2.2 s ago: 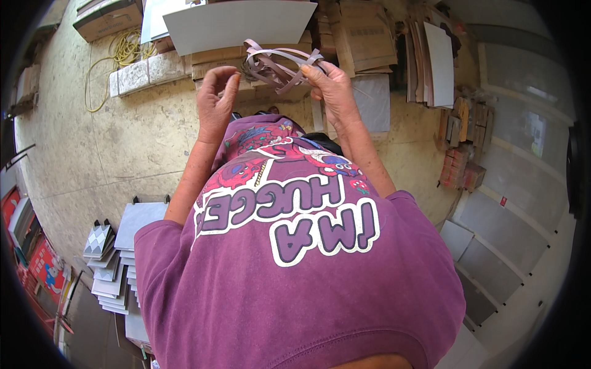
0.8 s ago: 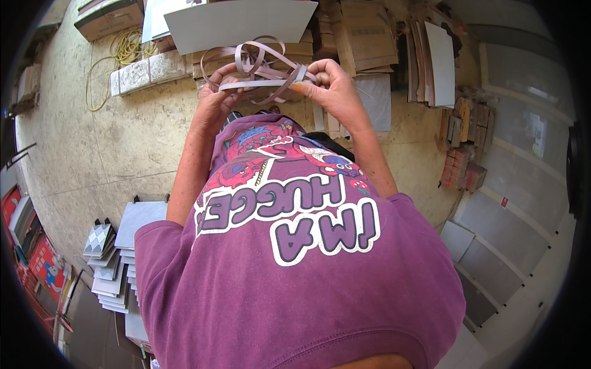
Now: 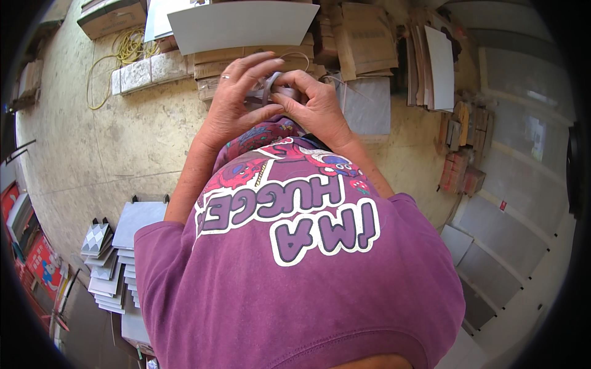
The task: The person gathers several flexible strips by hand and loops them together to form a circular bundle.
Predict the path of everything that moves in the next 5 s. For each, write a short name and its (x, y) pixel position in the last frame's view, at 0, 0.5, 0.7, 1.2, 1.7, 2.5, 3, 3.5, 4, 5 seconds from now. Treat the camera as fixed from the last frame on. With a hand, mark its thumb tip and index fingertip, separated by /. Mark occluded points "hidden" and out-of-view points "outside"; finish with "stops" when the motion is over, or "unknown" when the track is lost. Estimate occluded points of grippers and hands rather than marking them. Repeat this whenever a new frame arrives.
bundle of mauve plastic strips: (270, 86) (273, 87) (276, 86) (282, 86) (284, 92) (291, 100) (308, 105) (305, 105) (285, 95) (297, 88)
left hand: (276, 106)/(276, 64) (268, 94)/(273, 74) (263, 92)/(266, 73) (273, 97)/(273, 85) (271, 94)/(275, 87) (279, 90)/(286, 83) (297, 111)/(300, 103) (298, 100)/(303, 97) (282, 81)/(280, 79) (288, 89)/(290, 81)
right hand: (281, 95)/(284, 83) (289, 86)/(291, 80) (296, 78)/(299, 72) (301, 69)/(305, 60) (303, 60)/(307, 38) (293, 69)/(293, 70) (320, 55)/(317, 52) (311, 50)/(309, 41) (281, 67)/(302, 49) (306, 50)/(300, 47)

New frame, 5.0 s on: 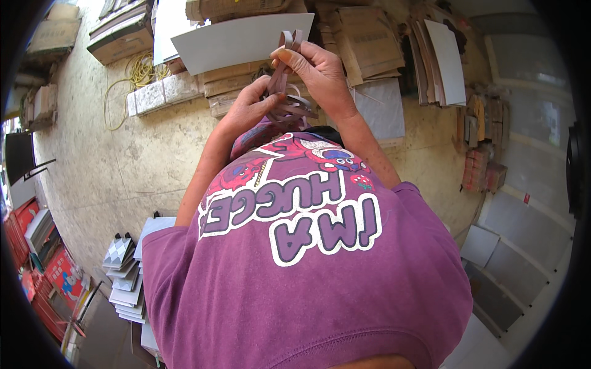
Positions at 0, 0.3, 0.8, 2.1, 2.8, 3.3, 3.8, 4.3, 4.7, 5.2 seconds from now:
bundle of mauve plastic strips: (286, 94) (279, 100) (277, 101) (257, 97) (274, 81) (279, 87) (279, 88) (281, 89) (278, 87) (278, 94)
left hand: (281, 97)/(284, 90) (276, 95)/(279, 88) (277, 94)/(278, 87) (225, 89)/(241, 95) (246, 90)/(256, 95) (258, 92)/(265, 93) (262, 91)/(268, 87) (266, 97)/(271, 94) (262, 94)/(267, 91) (266, 96)/(270, 91)
right hand: (284, 56)/(280, 55) (272, 72)/(277, 65) (266, 82)/(273, 69) (294, 68)/(292, 80) (307, 57)/(305, 48) (294, 66)/(296, 59) (288, 66)/(293, 60) (290, 65)/(287, 60) (294, 58)/(290, 56) (283, 81)/(280, 75)

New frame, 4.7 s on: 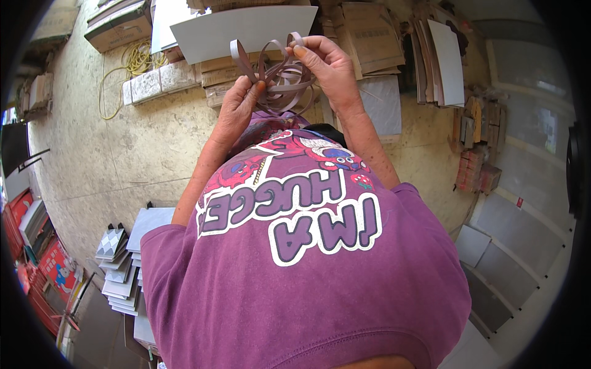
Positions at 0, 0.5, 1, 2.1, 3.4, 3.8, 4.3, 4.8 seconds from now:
bundle of mauve plastic strips: (280, 79) (280, 86) (278, 86) (280, 95) (272, 78) (271, 82) (263, 82) (271, 96)
left hand: (263, 85)/(269, 83) (267, 88)/(271, 83) (265, 89)/(270, 81) (277, 99)/(274, 95) (272, 84)/(266, 79) (260, 82)/(257, 77) (222, 77)/(225, 71) (254, 76)/(255, 69)
right hand: (299, 50)/(295, 48) (286, 73)/(283, 67) (283, 74)/(281, 71) (278, 79)/(276, 75) (275, 75)/(275, 73) (277, 72)/(279, 70) (277, 72)/(287, 66) (277, 70)/(280, 59)

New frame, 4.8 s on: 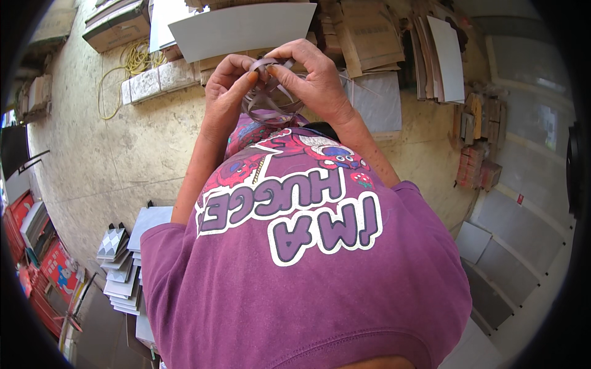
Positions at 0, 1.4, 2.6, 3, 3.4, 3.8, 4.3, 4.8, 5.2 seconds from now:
bundle of mauve plastic strips: (270, 94) (271, 62) (306, 46) (276, 41) (262, 43) (252, 42) (268, 60) (282, 92) (284, 92)
left hand: (252, 74)/(253, 67) (221, 52)/(262, 50) (239, 60)/(261, 61) (263, 65)/(282, 70) (259, 61)/(271, 58) (252, 60)/(261, 61) (253, 80)/(219, 39) (279, 95)/(276, 73) (279, 80)/(285, 81)
right hand: (275, 67)/(278, 57) (319, 46)/(315, 50) (351, 29)/(341, 32) (263, 94)/(261, 88) (258, 116)/(258, 112) (259, 119)/(261, 115) (306, 58)/(302, 61) (323, 40)/(315, 50) (354, 23)/(343, 28)

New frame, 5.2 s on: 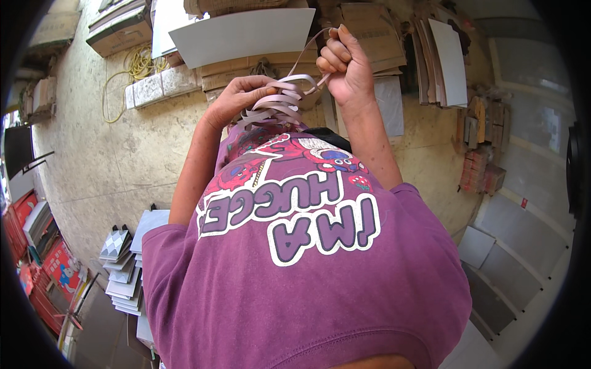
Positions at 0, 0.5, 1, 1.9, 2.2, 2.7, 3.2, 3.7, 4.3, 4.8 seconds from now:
bundle of mauve plastic strips: (277, 101) (280, 93) (275, 80) (271, 80) (268, 78) (266, 77) (264, 79) (263, 68) (254, 68) (258, 73)
left hand: (272, 90)/(279, 90) (243, 79)/(272, 72) (239, 66)/(264, 67) (242, 61)/(259, 64) (237, 60)/(253, 63) (241, 63)/(251, 64) (255, 69)/(252, 58) (275, 76)/(279, 70) (261, 75)/(264, 74) (267, 83)/(272, 81)
right hand: (346, 30)/(335, 35) (349, 38)/(341, 41) (355, 37)/(343, 38) (319, 46)/(308, 51) (304, 58)/(305, 56) (292, 73)/(300, 67) (295, 70)/(300, 72) (286, 72)/(293, 72) (275, 87)/(275, 80) (282, 82)/(281, 79)

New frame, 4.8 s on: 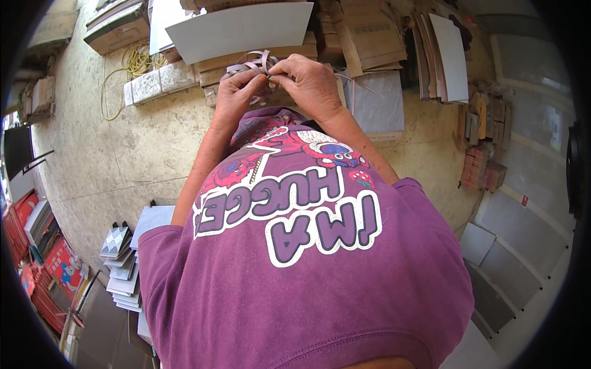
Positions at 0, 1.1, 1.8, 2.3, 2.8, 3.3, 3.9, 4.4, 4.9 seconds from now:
bundle of mauve plastic strips: (253, 67) (253, 63) (258, 71) (262, 65) (273, 69) (239, 22) (244, 17) (205, 48) (229, 48)
left hand: (263, 77)/(268, 75) (252, 72)/(262, 73) (233, 72)/(245, 74) (241, 78)/(251, 83) (238, 82)/(246, 94) (227, 76)/(240, 77) (229, 68)/(240, 59) (215, 62)/(232, 50) (233, 67)/(252, 61)
right hand: (277, 76)/(276, 73) (281, 69)/(284, 68) (281, 69)/(285, 55) (271, 94)/(261, 54) (272, 89)/(262, 60) (278, 66)/(279, 54) (265, 76)/(265, 72) (264, 80)/(269, 62) (293, 80)/(285, 74)

